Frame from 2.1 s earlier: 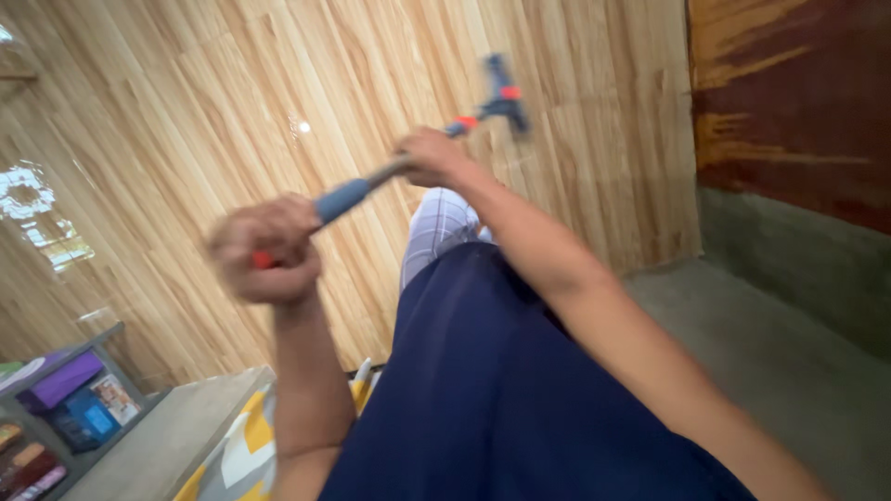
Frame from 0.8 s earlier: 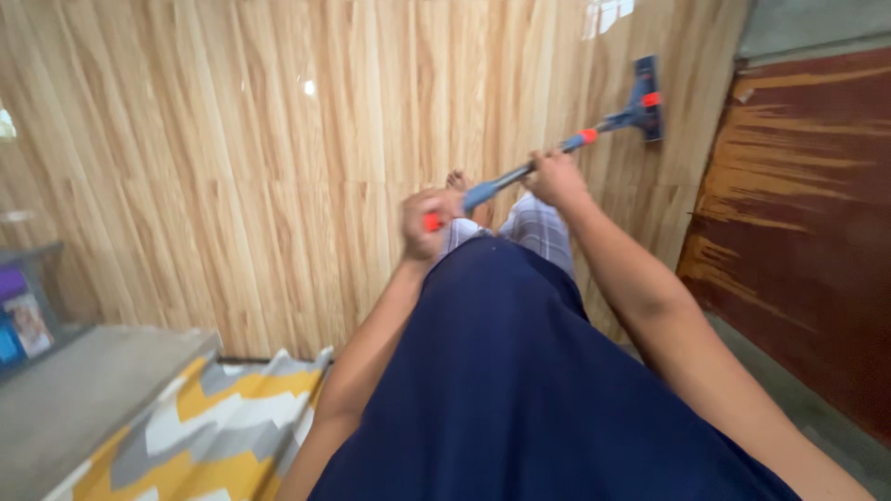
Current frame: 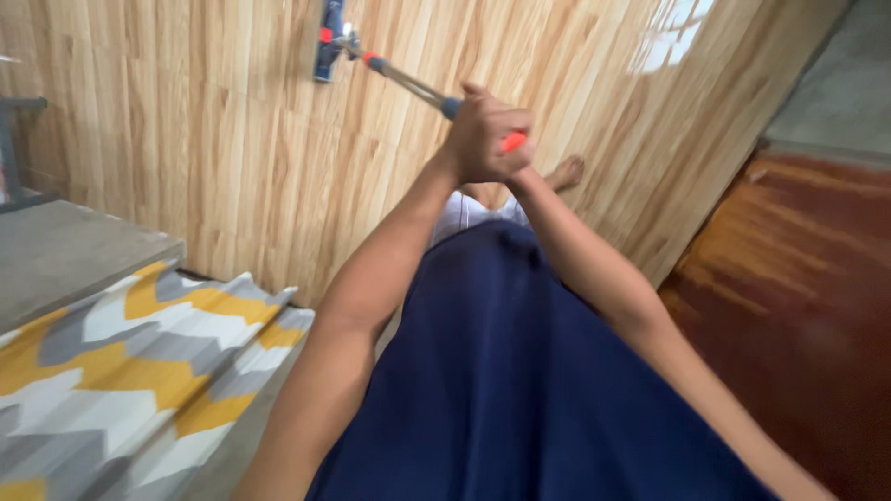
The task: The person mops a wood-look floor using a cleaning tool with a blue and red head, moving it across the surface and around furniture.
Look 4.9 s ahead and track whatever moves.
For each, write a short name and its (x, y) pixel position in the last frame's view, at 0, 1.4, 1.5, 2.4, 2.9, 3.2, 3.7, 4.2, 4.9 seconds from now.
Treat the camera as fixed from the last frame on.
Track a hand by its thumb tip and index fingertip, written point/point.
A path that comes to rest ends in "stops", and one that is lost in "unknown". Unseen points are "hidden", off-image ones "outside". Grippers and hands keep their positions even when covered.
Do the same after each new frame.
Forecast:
blue and red mop: (409, 84) outside outside outside outside outside outside outside outside
left hand: (535, 147)/(515, 147) (844, 19)/outside outside outside (790, 2)/outside outside outside outside outside
right hand: (457, 142)/(463, 111) (875, 29)/(878, 20) outside outside outside outside outside outside outside

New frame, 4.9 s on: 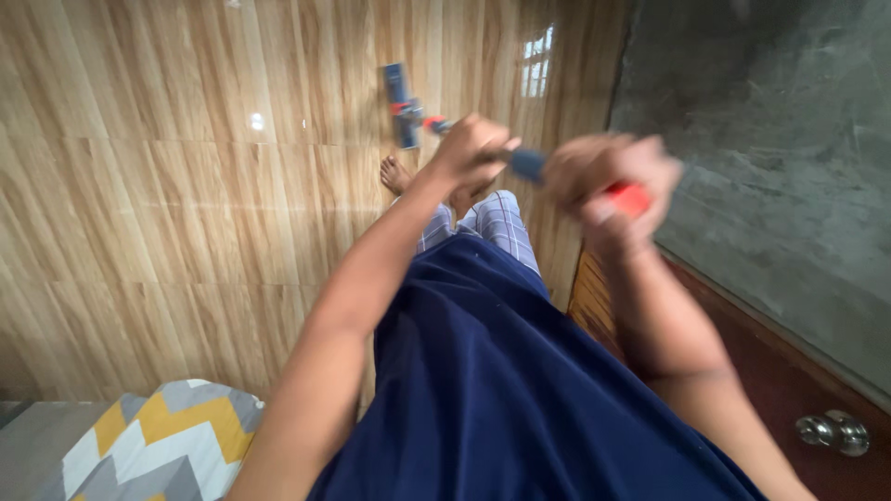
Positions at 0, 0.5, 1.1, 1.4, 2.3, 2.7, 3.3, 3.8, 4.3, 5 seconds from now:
blue and red mop: (490, 149) (456, 192) (451, 179) (367, 196) outside outside outside (489, 159) (701, 151) (653, 103)
left hand: (514, 151)/(496, 153) (478, 191)/(473, 186) (496, 161)/(474, 172) (420, 166)/(404, 188) outside outside (472, 18)/(443, 40) (531, 147)/(508, 151) (698, 142)/(693, 129) (616, 150)/(645, 120)
right hand: (594, 203)/(588, 201) (493, 272)/(505, 276) (422, 279)/(442, 277) (328, 341)/(346, 322) (449, 30)/(454, 22) (448, 1)/outside (394, 42)/(427, 69) (448, 286)/(466, 281) (773, 315)/(766, 296) (655, 222)/(658, 220)

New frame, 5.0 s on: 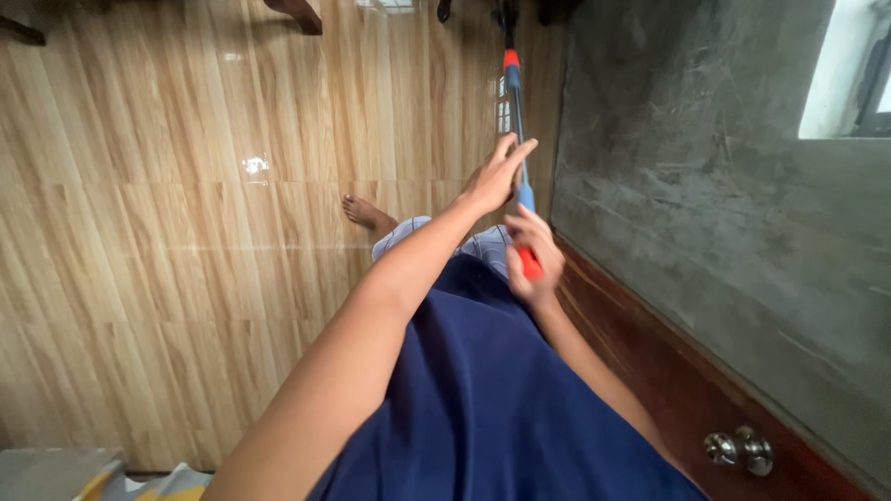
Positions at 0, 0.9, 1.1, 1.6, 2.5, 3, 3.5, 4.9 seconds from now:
blue and red mop: (519, 128) (467, 178) (452, 186) (408, 223) (392, 200) (164, 233) (52, 234) (80, 235)
left hand: (511, 175)/(531, 146) (492, 304)/(484, 239) (469, 298)/(477, 288) (355, 307)/(364, 324) (275, 254)/(294, 277) (51, 306)/(70, 317) (158, 264)/(158, 269) outside
right hand: (516, 239)/(517, 237) (475, 236)/(475, 207) (447, 201)/(449, 191) (414, 207)/(422, 199) (423, 198)/(423, 185) (223, 220)/(229, 223) (200, 285)/(186, 265) (152, 223)/(162, 213)

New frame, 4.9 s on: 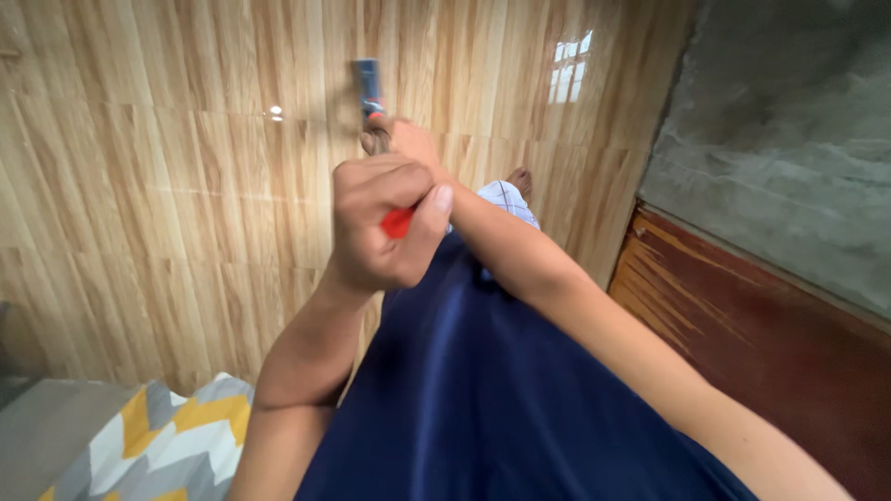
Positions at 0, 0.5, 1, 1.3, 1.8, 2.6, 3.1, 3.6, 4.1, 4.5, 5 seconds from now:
blue and red mop: (380, 142) (510, 132) (524, 130) (522, 139) (514, 170) (347, 187) (503, 19) outside outside outside (458, 0)
left hand: (437, 189)/(419, 210) (466, 192)/(458, 215) (489, 168)/(486, 198) (446, 166)/(454, 189) (465, 206)/(466, 234) (310, 335)/(292, 329) (538, 126)/(526, 134) (581, 48)/(569, 71) outside (552, 25)/(552, 32) (478, 75)/(476, 96)
right hand: (370, 143)/(375, 133) (505, 131)/(510, 124) (516, 135)/(522, 127) (517, 136)/(522, 132) (520, 158)/(529, 150) (382, 160)/(375, 154) (504, 23)/(491, 5) (510, 12)/outside outside outside (462, 37)/(467, 23)

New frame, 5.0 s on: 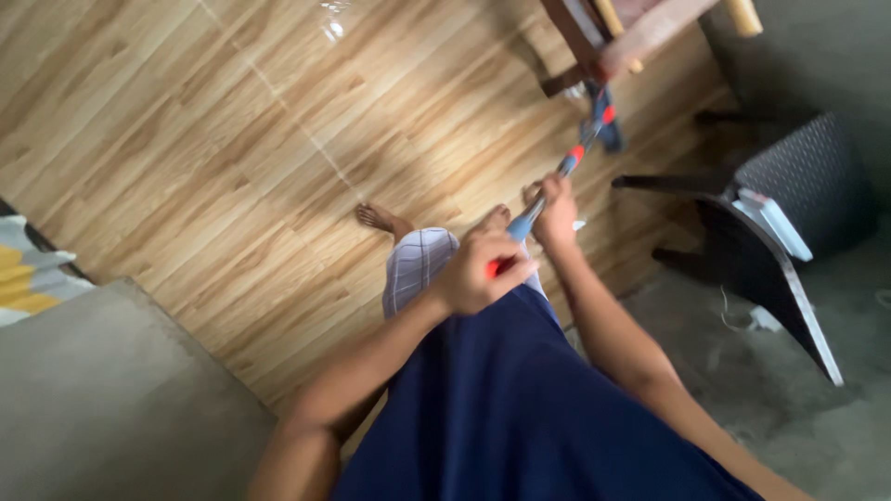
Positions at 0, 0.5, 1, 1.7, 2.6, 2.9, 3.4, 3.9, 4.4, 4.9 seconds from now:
blue and red mop: (550, 188) (288, 200) (414, 38) outside (144, 27) outside outside outside outside outside
left hand: (530, 263)/(517, 269) (202, 291)/(187, 308) (361, 120)/(355, 116) (207, 72)/(208, 75) (10, 116)/outside (102, 53)/(101, 62) outside outside outside outside
right hand: (526, 190)/(537, 186) (316, 200)/(324, 198) (379, 120)/(385, 81) (267, 72)/(272, 63) (163, 132)/(141, 113) (219, 63)/(216, 52) outside outside outside outside

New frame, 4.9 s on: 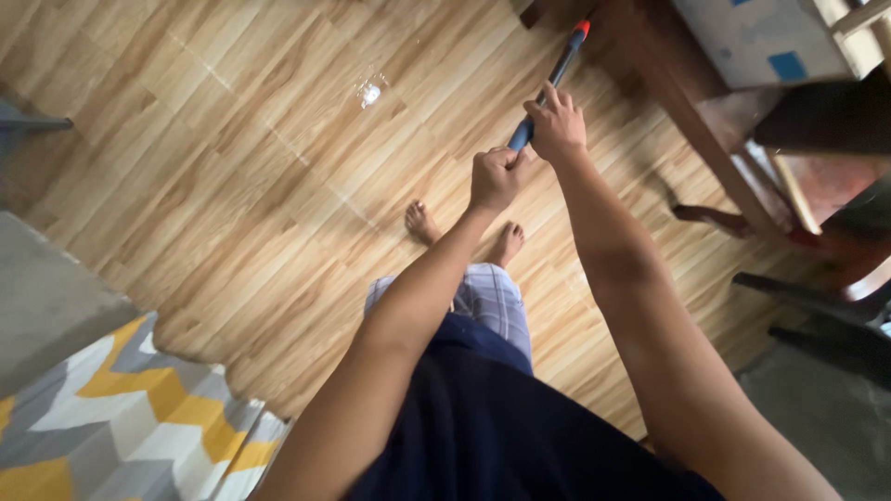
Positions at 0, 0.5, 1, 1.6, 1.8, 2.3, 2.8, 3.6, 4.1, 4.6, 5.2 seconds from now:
blue and red mop: (553, 81) (530, 202) (573, 177) (491, 267) (526, 321) (435, 246) (286, 112) (297, 115) (186, 80) (346, 26) outside
left hand: (529, 153)/(516, 172) (483, 294)/(463, 308) (547, 233)/(522, 249) (412, 239)/(407, 261) (462, 282)/(477, 316) (454, 307)/(429, 304) (352, 252)/(337, 222) (304, 191)/(281, 183) (17, 162)/(0, 156) (238, 142)/(198, 134) outside
right hand: (530, 129)/(526, 107) (486, 245)/(492, 242) (532, 192)/(543, 183) (467, 249)/(483, 256) (500, 296)/(512, 305) (416, 221)/(421, 221) (290, 84)/(293, 90) (322, 106)/(322, 112) (242, 86)/(258, 99) (383, 70)/(380, 59) outside

